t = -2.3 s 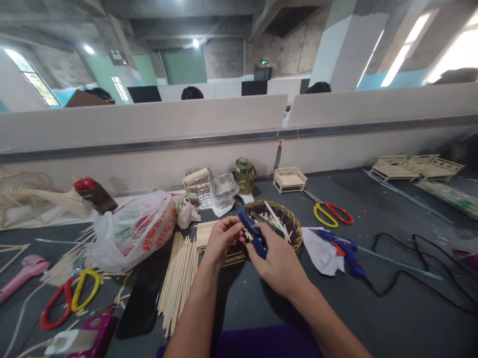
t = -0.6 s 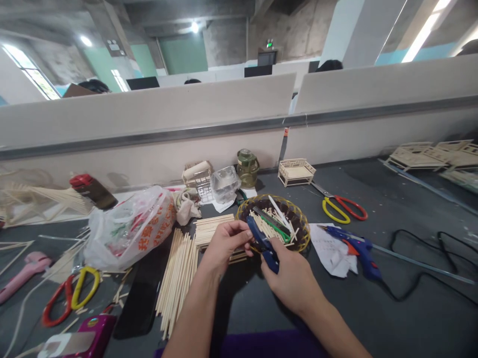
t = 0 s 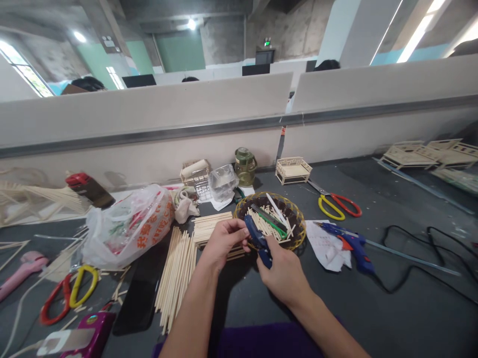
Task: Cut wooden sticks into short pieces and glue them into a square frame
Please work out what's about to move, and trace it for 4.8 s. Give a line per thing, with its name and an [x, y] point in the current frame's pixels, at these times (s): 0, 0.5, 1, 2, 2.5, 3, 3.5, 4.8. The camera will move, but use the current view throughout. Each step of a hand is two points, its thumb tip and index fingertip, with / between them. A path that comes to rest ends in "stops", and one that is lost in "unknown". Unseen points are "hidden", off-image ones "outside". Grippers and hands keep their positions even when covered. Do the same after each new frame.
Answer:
left hand: [254, 233]/[249, 235] [252, 232]/[249, 233] [252, 232]/[249, 235] [250, 228]/[252, 227] [253, 232]/[254, 230] [254, 232]/[253, 233] [255, 229]/[251, 232] [247, 221]/[247, 216]
right hand: [262, 256]/[261, 248] [259, 255]/[261, 250] [259, 256]/[260, 251] [265, 251]/[266, 229] [265, 253]/[265, 231] [264, 257]/[263, 238] [260, 256]/[260, 249] [253, 258]/[252, 255]

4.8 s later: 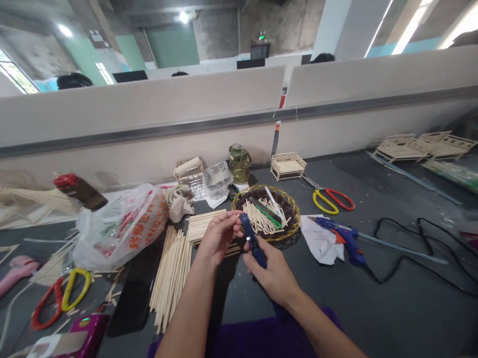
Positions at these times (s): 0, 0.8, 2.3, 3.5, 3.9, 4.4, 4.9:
blue cutting pliers: [252, 242] [254, 250] [254, 243] [256, 241] [256, 238] [260, 240] [265, 238]
small bunch of wooden sticks: [240, 221] [241, 222] hidden hidden hidden [247, 224] [249, 229]
left hand: [240, 218]/[241, 213] [245, 224]/[247, 227] [246, 227]/[251, 227] [250, 228]/[255, 225] [247, 223]/[252, 223] [235, 215]/[245, 216] [225, 215]/[239, 209]
right hand: [247, 255]/[246, 252] [250, 260]/[238, 256] [247, 253]/[245, 257] [243, 251]/[252, 263] [243, 249]/[248, 261] [254, 246]/[249, 254] [259, 248]/[250, 237]

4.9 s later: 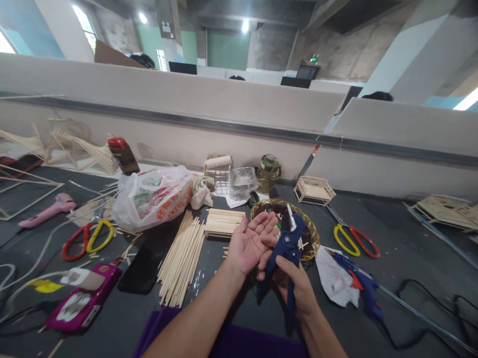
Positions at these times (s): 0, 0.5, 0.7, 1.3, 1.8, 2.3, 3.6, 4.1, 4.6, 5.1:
blue cutting pliers: [287, 251] [292, 252] [294, 250] [314, 249] [335, 252] [334, 250] [347, 265] [333, 263] [327, 258] [320, 258]
small bunch of wooden sticks: [270, 237] [271, 235] [259, 226] hidden hidden hidden hidden hidden hidden hidden
left hand: [248, 216]/[265, 215] [245, 216]/[263, 213] [240, 212]/[258, 208] [270, 193]/[293, 201] [290, 257]/[292, 251] [260, 225]/[265, 224] [279, 225]/[282, 228] [259, 220]/[262, 223] [267, 227]/[267, 231] [275, 236]/[273, 238]
right hand: [278, 258]/[270, 245] [284, 262]/[273, 245] [287, 258]/[276, 242] [310, 256]/[296, 239] [334, 251]/[324, 234] [334, 254]/[319, 236] [366, 288]/[332, 265] [347, 282]/[316, 259] [336, 275]/[307, 253] [329, 275]/[300, 254]

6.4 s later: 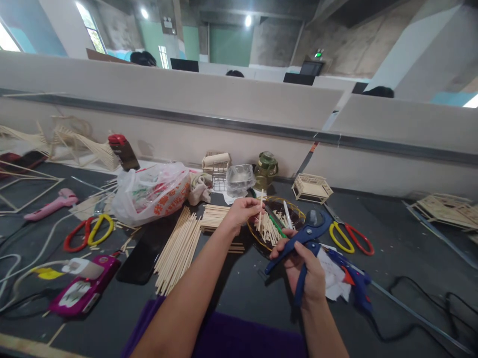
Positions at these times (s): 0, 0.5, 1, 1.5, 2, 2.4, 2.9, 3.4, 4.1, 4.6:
blue cutting pliers: [303, 239] [318, 245] [321, 240] [294, 230] [255, 216] [245, 212] [243, 214] [247, 217] [244, 214] [239, 212]
green utility knife: [276, 223] [276, 223] [276, 223] [276, 223] [276, 223] [272, 216] [315, 179] [303, 173] [311, 181] [311, 181]
white pen-like tool: [288, 215] [288, 215] [288, 215] [288, 215] [288, 215] [288, 215] [288, 215] [288, 215] [288, 215] [276, 218]
left hand: [267, 207]/[265, 208] [261, 213]/[260, 209] [266, 228]/[267, 226] [289, 226]/[287, 245] [249, 208]/[258, 211] [238, 208]/[247, 212] [236, 208]/[244, 213] [243, 211]/[251, 219] [240, 209]/[247, 215] [236, 208]/[243, 212]
right hand: [297, 243]/[289, 228] [305, 243]/[300, 231] [306, 241]/[304, 228] [285, 236]/[282, 224] [290, 213]/[287, 218] [281, 225]/[284, 224] [314, 180]/[317, 183] [307, 179]/[307, 175] [291, 206]/[296, 212] [275, 215]/[278, 219]

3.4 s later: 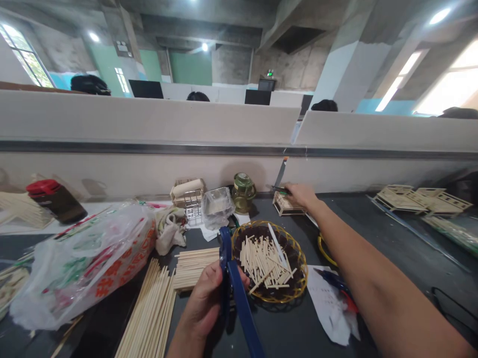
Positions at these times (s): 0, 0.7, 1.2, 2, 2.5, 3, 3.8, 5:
blue cutting pliers: [231, 275] [226, 271] [220, 270] [222, 270] [220, 270] [221, 268] [221, 273] [229, 276]
green utility knife: [282, 190] [292, 197] stops
white pen-like tool: [276, 244] [276, 244] [266, 260] [258, 222] [264, 238] stops
left hand: [224, 270]/[236, 275] [220, 266]/[230, 269] [215, 267]/[225, 268] [216, 268]/[226, 269] [215, 266]/[224, 267] [215, 266]/[224, 267] [214, 267]/[223, 268] [221, 268]/[230, 272]
right hand: [287, 196]/[285, 190] [278, 233]/[284, 239] [264, 253]/[267, 256] [262, 226]/[264, 227] [285, 276]/[281, 274] [279, 261]/[278, 265] [261, 248]/[258, 244] [280, 259]/[275, 259]

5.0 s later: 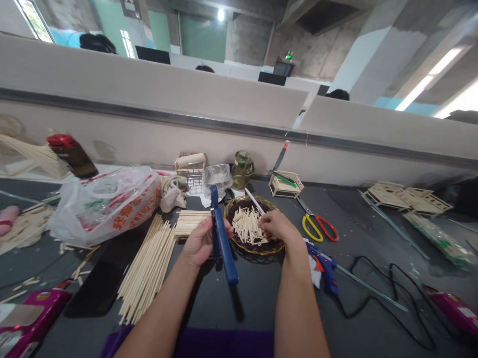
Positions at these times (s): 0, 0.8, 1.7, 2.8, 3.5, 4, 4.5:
blue cutting pliers: [220, 225] [219, 224] [216, 223] [216, 222] [213, 221] [211, 219] [206, 216]
left hand: [214, 218]/[221, 223] [213, 219]/[221, 223] [212, 218]/[220, 222] [211, 217]/[219, 221] [210, 217]/[216, 219] [211, 215]/[215, 217] [208, 216]/[211, 215]
right hand: [265, 226]/[261, 226] [277, 222]/[274, 224] [271, 240]/[266, 233] [272, 239]/[268, 234] [270, 239]/[267, 239] stops

